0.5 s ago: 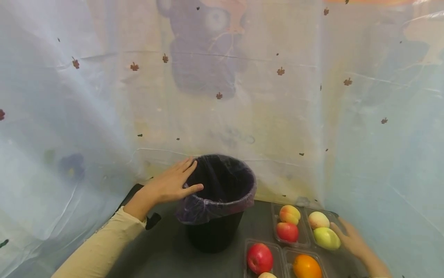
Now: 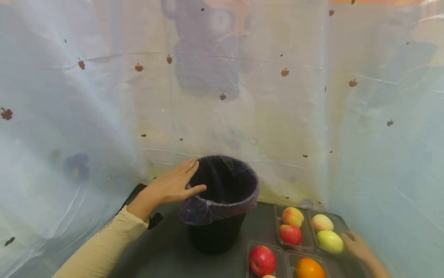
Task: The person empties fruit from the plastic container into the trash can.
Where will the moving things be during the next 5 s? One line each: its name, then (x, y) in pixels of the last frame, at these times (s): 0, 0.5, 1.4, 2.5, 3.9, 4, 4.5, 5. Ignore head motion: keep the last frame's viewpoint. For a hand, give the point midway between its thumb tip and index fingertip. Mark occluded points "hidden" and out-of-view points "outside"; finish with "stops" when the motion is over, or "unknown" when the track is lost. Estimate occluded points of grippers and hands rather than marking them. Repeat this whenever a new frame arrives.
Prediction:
clear plastic container: (328, 234) (328, 233) (327, 232) (309, 204) (280, 166) (276, 163) (270, 154) (265, 150)
pale peach: (323, 224) (323, 223) (324, 222) (305, 192) (274, 154) (271, 152) (265, 144) (261, 141)
yellow lemon: (330, 242) (329, 241) (327, 239) (307, 211) (276, 176) (273, 173) (266, 165) (261, 163)

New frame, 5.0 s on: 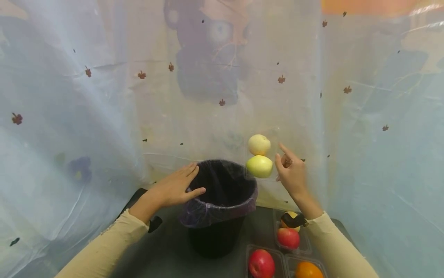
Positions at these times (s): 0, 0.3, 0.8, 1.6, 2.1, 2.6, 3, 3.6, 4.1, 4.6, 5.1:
clear plastic container: (263, 154) (260, 154) (254, 154) (269, 155) (286, 174) (307, 197) (319, 215) (327, 237) stops
pale peach: (259, 144) (257, 144) (252, 153) hidden hidden hidden hidden hidden hidden hidden hidden
yellow lemon: (259, 166) (258, 166) (243, 175) hidden hidden hidden hidden hidden hidden hidden hidden
right hand: (275, 149) (272, 149) (265, 149) (282, 154) (303, 171) (324, 198) (334, 216) (343, 231) (345, 238) (348, 237) (323, 222)

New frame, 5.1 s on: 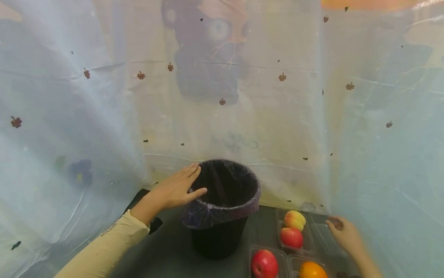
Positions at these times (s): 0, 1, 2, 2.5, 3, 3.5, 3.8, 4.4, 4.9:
clear plastic container: (295, 232) (295, 232) (291, 230) (292, 219) (291, 207) (290, 191) (289, 184) (284, 168) (276, 158)
yellow-red peach: (295, 221) (295, 221) (294, 219) (296, 207) (294, 195) (296, 178) (295, 171) (290, 155) (282, 147)
red apple: (292, 238) (292, 238) (289, 237) (289, 225) (286, 214) (285, 198) (283, 191) (278, 177) (271, 169)
right hand: (326, 221) (307, 233) (303, 229) (304, 216) (302, 205) (304, 189) (302, 181) (297, 164) (290, 154)

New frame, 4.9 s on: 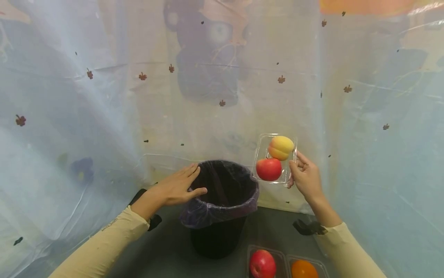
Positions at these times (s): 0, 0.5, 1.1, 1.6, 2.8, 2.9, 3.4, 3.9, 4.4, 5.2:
clear plastic container: (275, 159) (270, 156) (264, 154) (259, 154) (254, 155) (258, 156) (282, 171) (293, 197) (293, 216) (291, 230)
yellow-red peach: (281, 148) (274, 144) (266, 141) (260, 141) hidden hidden hidden hidden hidden hidden
red apple: (269, 169) (265, 167) (259, 164) (257, 165) (221, 203) stops
right hand: (288, 155) (282, 151) (274, 148) (267, 148) (263, 153) (268, 152) (300, 165) (307, 195) (303, 213) (302, 225)

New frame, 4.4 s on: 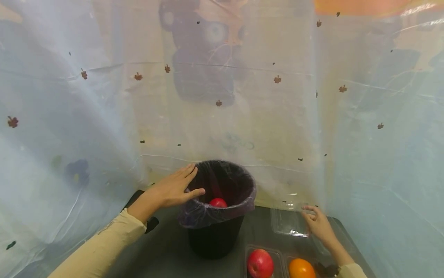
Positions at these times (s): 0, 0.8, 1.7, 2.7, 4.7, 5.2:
clear plastic container: (290, 215) (288, 228) stops
orange: (302, 269) (302, 269) (302, 269) (302, 269) (302, 269) (303, 254)
right hand: (299, 212) (298, 224) (299, 226) (314, 243) unknown

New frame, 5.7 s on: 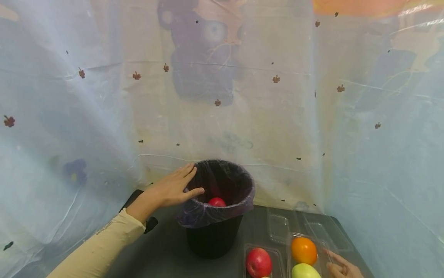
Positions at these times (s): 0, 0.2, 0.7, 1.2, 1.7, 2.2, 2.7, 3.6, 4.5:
clear plastic container: (306, 254) (307, 251) (299, 233) (289, 214) (284, 197) (283, 181) (279, 171) (268, 156) (257, 154)
orange: (303, 243) (303, 238) (294, 218) (286, 199) (281, 182) (281, 167) (276, 158) (264, 145) (254, 142)
yellow-green fruit: hidden (304, 265) (294, 242) (283, 222) (278, 205) (277, 188) (271, 179) (260, 167) (254, 166)

